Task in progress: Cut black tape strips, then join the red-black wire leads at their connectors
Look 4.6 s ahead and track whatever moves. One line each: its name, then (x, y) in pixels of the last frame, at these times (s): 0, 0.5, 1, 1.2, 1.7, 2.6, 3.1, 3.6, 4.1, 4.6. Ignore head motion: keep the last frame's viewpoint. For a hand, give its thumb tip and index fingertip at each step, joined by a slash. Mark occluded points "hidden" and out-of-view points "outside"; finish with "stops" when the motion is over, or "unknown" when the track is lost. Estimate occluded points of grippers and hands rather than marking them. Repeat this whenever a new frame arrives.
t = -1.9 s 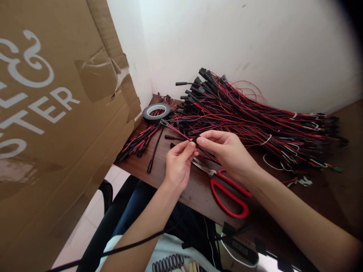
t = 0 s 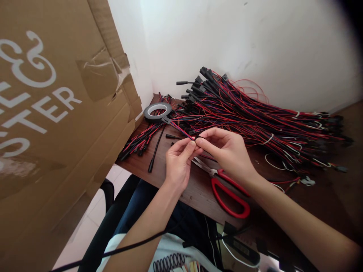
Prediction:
right hand: (194, 140)/(197, 140) (193, 144)/(200, 141) (195, 143)/(202, 141) (195, 143)/(202, 141) (194, 144)/(201, 141) (198, 139)/(198, 145) (195, 146)/(201, 136) (194, 149)/(194, 143) (196, 139)/(197, 145) (195, 139)/(198, 146)

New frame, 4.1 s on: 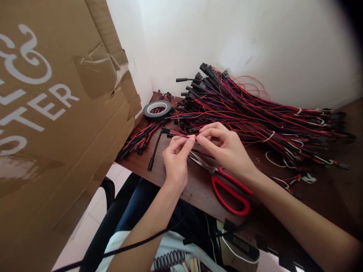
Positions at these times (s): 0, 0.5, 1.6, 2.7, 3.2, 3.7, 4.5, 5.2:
left hand: (197, 138)/(195, 139) (197, 138)/(195, 140) (191, 136)/(189, 136) (195, 137)/(191, 139) (192, 135)/(190, 136) stops
right hand: (196, 137)/(197, 143) (195, 137)/(198, 143) (194, 145)/(196, 142) (196, 144)/(196, 146) (197, 144)/(196, 148) (199, 144)/(195, 148) (198, 145)/(194, 150) (195, 146)/(194, 150)

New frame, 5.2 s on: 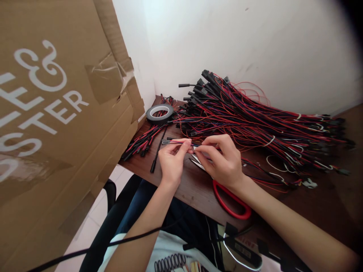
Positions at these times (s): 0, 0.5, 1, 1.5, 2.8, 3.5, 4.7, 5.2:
left hand: (192, 139)/(192, 140) (193, 141)/(193, 140) (195, 143)/(196, 141) (197, 144)/(197, 142) (194, 143)/(189, 140) (192, 143)/(197, 144) (193, 144)/(196, 146) (192, 145)/(194, 148)
right hand: (198, 150)/(197, 153) (198, 148)/(198, 150) (202, 144)/(199, 148) (196, 145)/(200, 148) (195, 142)/(196, 153) (194, 146)/(196, 149) (200, 146)/(200, 153) (198, 148)/(198, 153)

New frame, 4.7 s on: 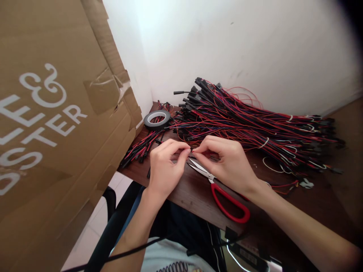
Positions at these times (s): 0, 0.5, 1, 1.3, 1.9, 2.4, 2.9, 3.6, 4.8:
red-black wire lead with connectors: (191, 152) (192, 153) (187, 158) (187, 160) (188, 154) (189, 154) (188, 156) (188, 155) (189, 153)
left hand: (189, 150)/(193, 152) (189, 151)/(191, 154) (186, 157)/(187, 158) (186, 158)/(190, 156) (185, 156)/(188, 153) (185, 154)/(188, 154) (186, 156)/(184, 158) (187, 154)/(186, 157) (188, 153)/(188, 153)
right hand: (196, 152)/(196, 159) (194, 153)/(195, 159) (195, 158)/(190, 166) (193, 161)/(189, 168) (194, 153)/(192, 159) (194, 153)/(193, 159) (195, 154)/(191, 161) (191, 154)/(190, 159) (191, 153)/(191, 158)

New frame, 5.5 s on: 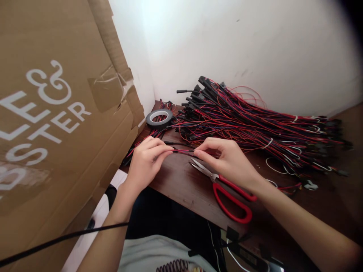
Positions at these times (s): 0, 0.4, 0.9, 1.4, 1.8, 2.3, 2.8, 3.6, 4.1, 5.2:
red-black wire lead with connectors: (188, 152) (192, 151) (194, 153) (195, 153) (195, 153) (196, 156) stops
left hand: (171, 150)/(174, 151) (175, 148)/(177, 146) (178, 146)/(181, 149) (177, 150)/(180, 151) (179, 151)/(180, 149) (180, 152)/(182, 148) (179, 154)/(183, 145) (176, 153)/(180, 147) stops
right hand: (196, 151)/(195, 157) (201, 152)/(199, 158) (204, 156)/(201, 159) (205, 155)/(204, 157) (206, 153)/(204, 156) (205, 158)/(205, 162) (206, 158)/(206, 163) (205, 154)/(204, 157) (208, 156)/(206, 160) (204, 159)/(205, 161)

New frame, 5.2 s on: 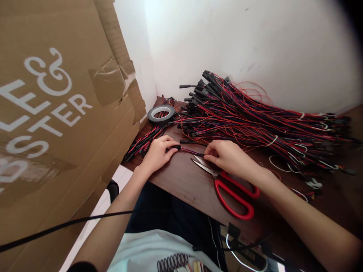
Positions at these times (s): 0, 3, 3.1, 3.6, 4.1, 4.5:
left hand: (177, 148)/(182, 145) (175, 150)/(180, 144) (175, 150)/(179, 146) (175, 148)/(176, 148) (175, 149)/(176, 140) (176, 149)/(180, 146)
right hand: (206, 156)/(206, 158) (210, 153)/(208, 157) (205, 151)/(203, 156) (207, 152)/(207, 155) (209, 152)/(209, 157) (213, 156)/(213, 159)

